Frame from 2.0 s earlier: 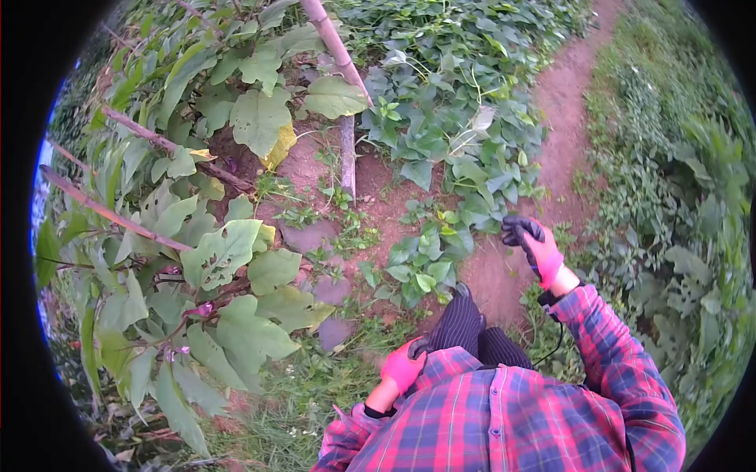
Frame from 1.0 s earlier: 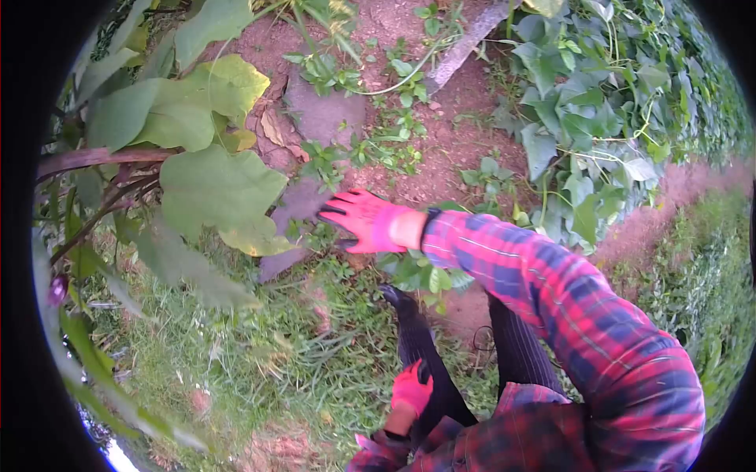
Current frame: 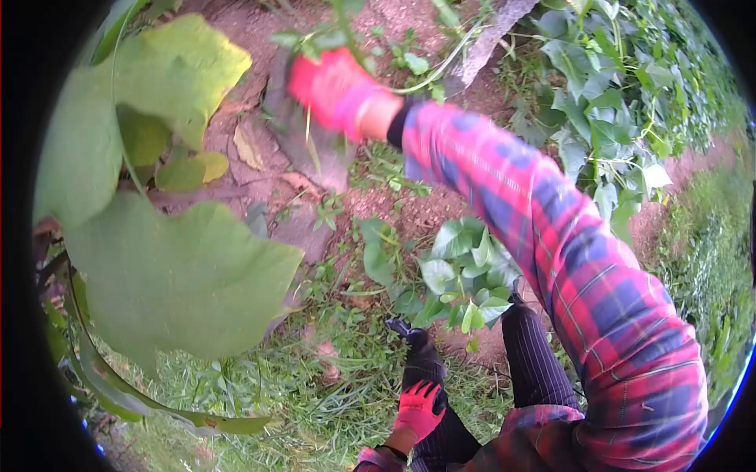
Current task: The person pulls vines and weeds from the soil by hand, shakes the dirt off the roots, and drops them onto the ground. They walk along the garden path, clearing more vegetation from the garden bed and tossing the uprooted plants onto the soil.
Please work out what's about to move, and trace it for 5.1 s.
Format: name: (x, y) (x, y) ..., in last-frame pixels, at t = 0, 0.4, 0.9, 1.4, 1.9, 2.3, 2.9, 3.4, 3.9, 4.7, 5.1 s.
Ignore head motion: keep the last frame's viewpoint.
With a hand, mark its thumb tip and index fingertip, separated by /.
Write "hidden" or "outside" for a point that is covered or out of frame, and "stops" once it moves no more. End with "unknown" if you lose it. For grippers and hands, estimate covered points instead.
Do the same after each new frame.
bunch of small green weeds: (317, 45) (355, 97) (429, 98) (415, 77) (378, 137) (391, 126) stops
long branching vine with heart-shaped leaves: (455, 271) (455, 271) (455, 271) (455, 271) (455, 271) (455, 271) (455, 271) (481, 274) (502, 371) (385, 338) (385, 303)
left hand: (445, 409)/(439, 385) (442, 405)/(432, 384) (440, 407)/(431, 387) (444, 401)/(435, 381) (449, 398)/(439, 378) (455, 396)/(445, 378) (453, 398)/(445, 379) (520, 339)/(511, 302) (489, 450)/(495, 431) (274, 378)/(270, 366) (263, 366)/(270, 346)
right hand: (328, 105)/(321, 98) (368, 130)/(380, 121) (395, 158)/(389, 129) (434, 81)/(426, 56) (384, 100)/(383, 62) (502, 64)/(496, 49) (522, 204)/(521, 186) (556, 321)/(564, 311) (603, 258)/(588, 240) (554, 280)/(552, 264) (518, 258)/(519, 252)

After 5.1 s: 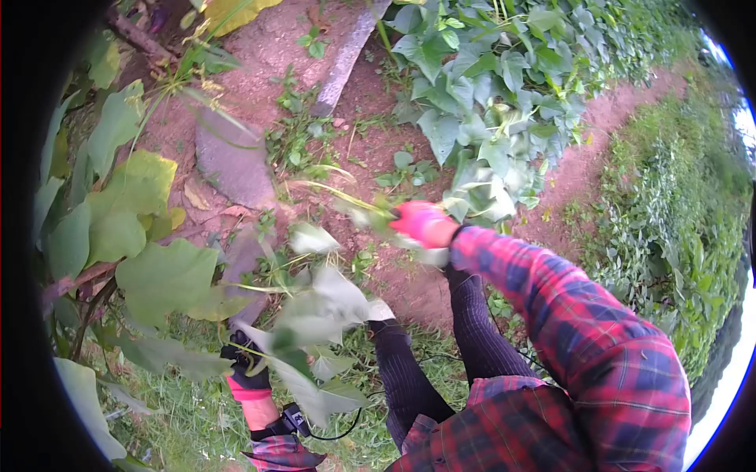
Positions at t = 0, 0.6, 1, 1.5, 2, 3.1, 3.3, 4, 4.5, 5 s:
long branching vine with heart-shaped leaves: (307, 283) (292, 236) (295, 165) stops
left hand: (237, 347)/(241, 333) (242, 238)/(244, 231) (290, 301)/(285, 298) (425, 337)/(421, 325) (413, 335)/(413, 324) (421, 329)/(420, 318) (420, 330)/(420, 320) (422, 325)/(419, 314) (424, 326)/(422, 316) (416, 325)/(411, 316)
right hand: (397, 227)/(402, 222) (399, 244)/(388, 216) (482, 224)/(481, 220) (435, 228)/(437, 227) (442, 193)/(443, 191) (417, 178)/(421, 175) (416, 174)/(420, 171) (406, 181)/(409, 174) (398, 170)/(405, 169) (396, 130)/(391, 121)

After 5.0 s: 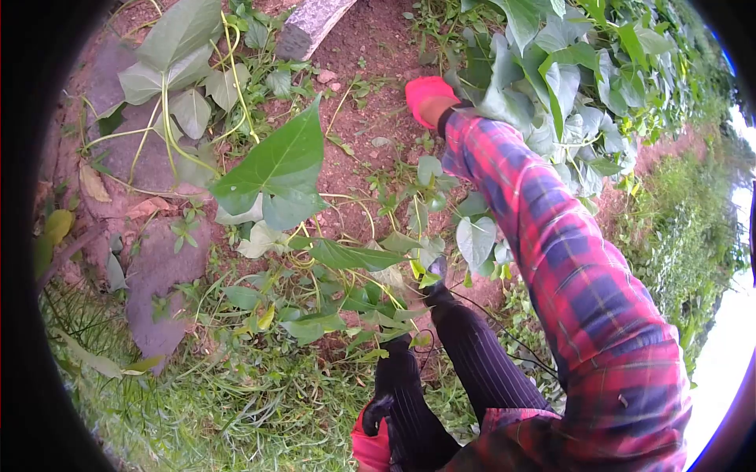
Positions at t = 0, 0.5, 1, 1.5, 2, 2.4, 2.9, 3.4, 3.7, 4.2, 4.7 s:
thin vine with sparse leaves: hidden hidden hidden (505, 178) (479, 216) (506, 225) (489, 187) (453, 209) (474, 243) (460, 343) (251, 276)
left hand: (386, 416)/(381, 401) (385, 424)/(382, 410) (396, 418)/(393, 401) (401, 412)/(403, 397) (396, 411)/(397, 396) (389, 411)/(387, 394) (396, 404)/(396, 389) (407, 351)/(408, 327) (480, 259)/(443, 258) (444, 451)/(437, 432) (266, 368)/(268, 357)
right hand: (414, 108)/(408, 92) (503, 92)/(522, 78) (472, 167)/(485, 143) (454, 178)/(453, 163) (405, 255)/(414, 227) (419, 268)/(423, 235) (459, 165)/(456, 183) (441, 241)/(435, 244) (416, 351)/(409, 331) (514, 226)/(492, 234) (421, 299)/(409, 196)

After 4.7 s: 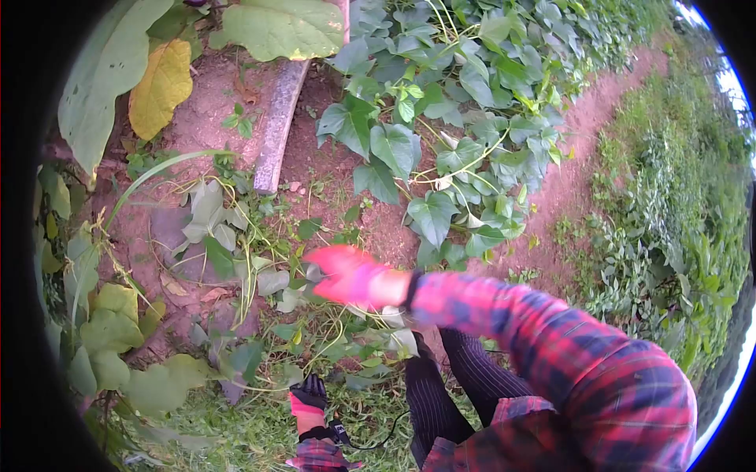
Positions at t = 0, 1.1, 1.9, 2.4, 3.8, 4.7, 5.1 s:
thin vine with sparse leaves: (289, 324) (321, 323) (321, 323) (321, 323) hidden hidden hidden
leafy vine with thick pale stem: (455, 175) (280, 234) (283, 245) hidden hidden hidden hidden
green vine with broad leaves: (431, 218) (431, 218) (384, 194) (380, 180) hidden hidden hidden
left hand: (308, 379)/(310, 374) (300, 324)/(306, 320) (360, 379)/(341, 366) (364, 365)/(341, 346) (485, 358)/(478, 342) (689, 78)/(681, 80) (683, 56)/(680, 60)
right hand: (319, 288)/(310, 256) (297, 312)/(295, 263) (398, 225)/(401, 220) (371, 203)/(365, 213) (740, 295)/(739, 279) (730, 182)/(728, 179) (722, 117)/(720, 116)

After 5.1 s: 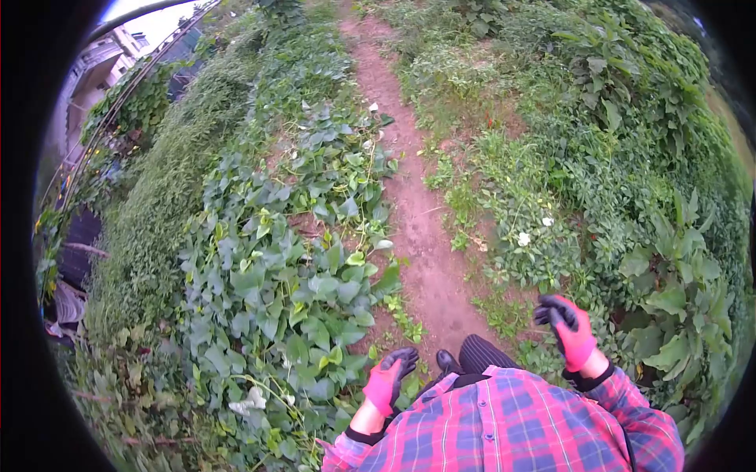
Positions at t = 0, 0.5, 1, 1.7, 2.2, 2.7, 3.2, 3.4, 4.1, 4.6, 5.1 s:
left hand: (399, 356)/(407, 349) (376, 208)/(381, 206) (314, 124)/(320, 128) (332, 58)/(336, 61) (336, 37)/(339, 39) (325, 30)/(328, 32) (327, 24)/(329, 26) (324, 23)/(326, 25) (325, 20)/(326, 22) (323, 13)/(324, 14) (324, 9)/(325, 10)
right hand: (551, 314)/(543, 299) (434, 172)/(429, 163) (359, 73)/(355, 71) (384, 32)/(383, 32) (377, 15)/(377, 16) (361, 6)/(360, 7) (357, 5)/(357, 6) (356, 1)/(356, 3) outside outside outside

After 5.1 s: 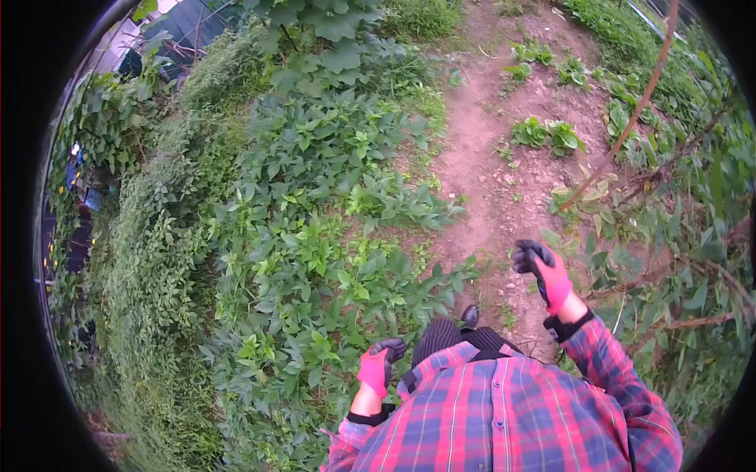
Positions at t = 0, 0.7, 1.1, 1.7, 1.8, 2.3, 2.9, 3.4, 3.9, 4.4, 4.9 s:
left hand: (392, 349)/(395, 342) (398, 216)/(400, 215) (391, 173)/(392, 172) (442, 105)/(441, 110) (447, 114)/(443, 121) (460, 114)/(451, 120) (453, 101)/(447, 106) (454, 106)/(447, 112) stops
right hand: (530, 252)/(520, 243) (495, 106)/(491, 107) (477, 67)/(473, 70) (421, 59)/(422, 62) (418, 66)/(418, 69) (389, 87)/(387, 89) (401, 86)/(396, 88) (395, 85)/(395, 87) (394, 87)/(393, 88) (402, 91)/(395, 95) (390, 94)/(381, 98)

